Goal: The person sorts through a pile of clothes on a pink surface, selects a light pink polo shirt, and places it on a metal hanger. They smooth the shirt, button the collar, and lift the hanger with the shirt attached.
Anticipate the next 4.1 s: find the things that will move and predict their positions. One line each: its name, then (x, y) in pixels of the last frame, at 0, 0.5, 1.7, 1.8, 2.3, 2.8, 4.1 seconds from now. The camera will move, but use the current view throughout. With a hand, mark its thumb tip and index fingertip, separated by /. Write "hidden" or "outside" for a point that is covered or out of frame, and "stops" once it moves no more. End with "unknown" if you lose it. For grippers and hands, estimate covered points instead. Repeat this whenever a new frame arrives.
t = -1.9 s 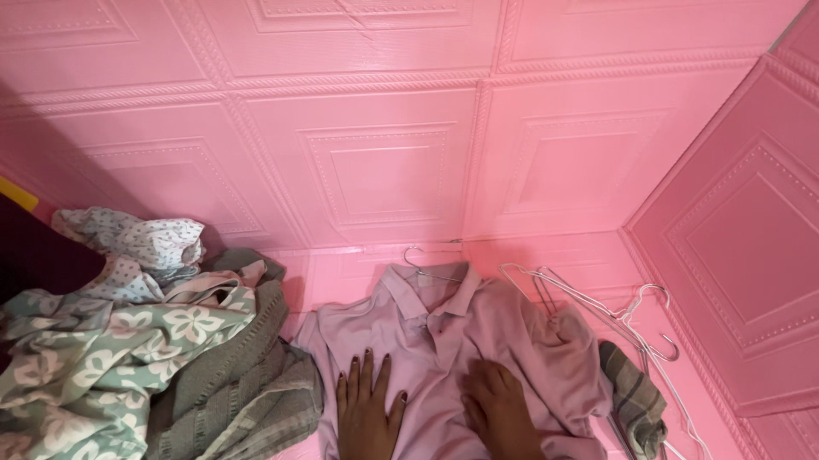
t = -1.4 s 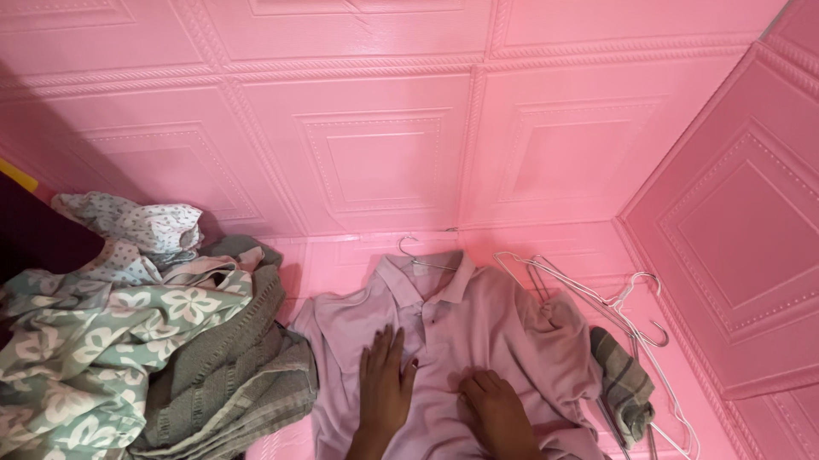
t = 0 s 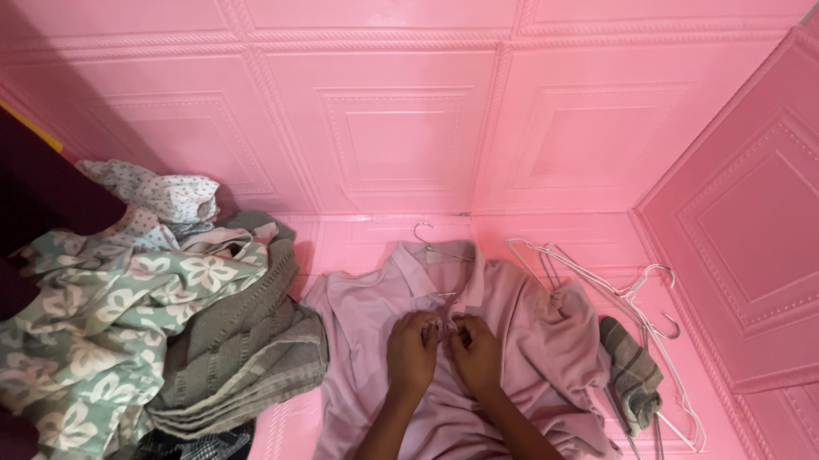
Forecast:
left hand: (433, 328)/(433, 319) (434, 329)/(433, 322) (440, 332)/(436, 329) (440, 331)/(436, 330) (436, 333)/(433, 320) (435, 330)/(431, 319) (424, 307)/(426, 298)
right hand: (452, 333)/(455, 323) (450, 325)/(454, 323) (452, 334)/(451, 330) (452, 335)/(451, 331) (446, 336)/(449, 334) (451, 332)/(452, 330) (455, 309)/(458, 318)

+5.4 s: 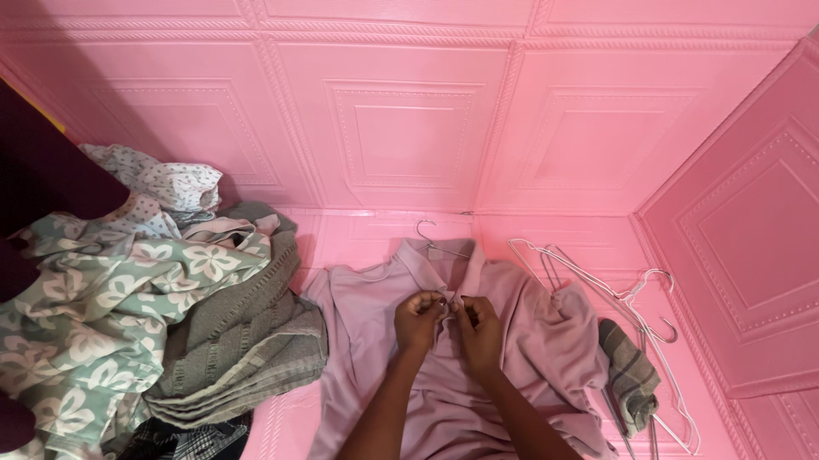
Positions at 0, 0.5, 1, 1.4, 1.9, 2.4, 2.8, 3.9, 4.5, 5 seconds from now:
left hand: (441, 302)/(443, 296) (443, 309)/(445, 302) (441, 307)/(444, 302) (441, 308)/(443, 301) (441, 309)/(445, 303) (450, 311)/(441, 302) (443, 305)/(438, 302) (439, 309)/(425, 303) (437, 308)/(420, 300) (439, 309)/(417, 300)

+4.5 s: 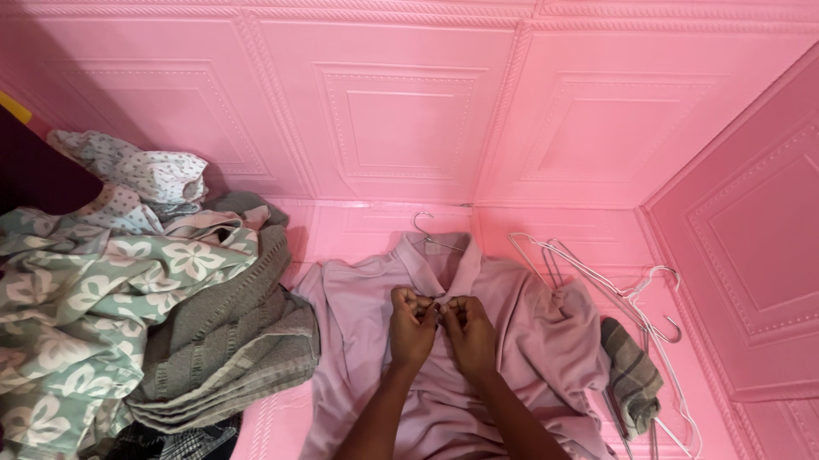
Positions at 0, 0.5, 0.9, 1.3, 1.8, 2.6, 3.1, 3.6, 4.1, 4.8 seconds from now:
light pink polo shirt: (447, 353) (449, 354) (447, 354) (448, 355) (446, 349) (441, 341) (447, 343) (452, 353) (460, 344) (464, 330)
metal wire hanger: (427, 236) (427, 236) (427, 236) (427, 236) (427, 236) (427, 231) (457, 235) (446, 234) (470, 203) (460, 148)
left hand: (434, 304)/(416, 296) (436, 305)/(413, 295) (434, 306)/(414, 296) (433, 305)/(413, 295) (429, 299)/(407, 275) (354, 275)/(363, 261) (359, 264)/(369, 248) (390, 224)/(400, 226) (437, 243)/(454, 207) (432, 169)/(451, 140)
right hand: (445, 308)/(451, 311) (452, 307)/(456, 310) (446, 310)/(452, 310) (453, 309)/(455, 308) (455, 304)/(463, 289) (506, 271)/(499, 252) (458, 248)/(454, 223) (457, 244)/(438, 235) (472, 215)/(460, 202) (555, 205)/(552, 186)

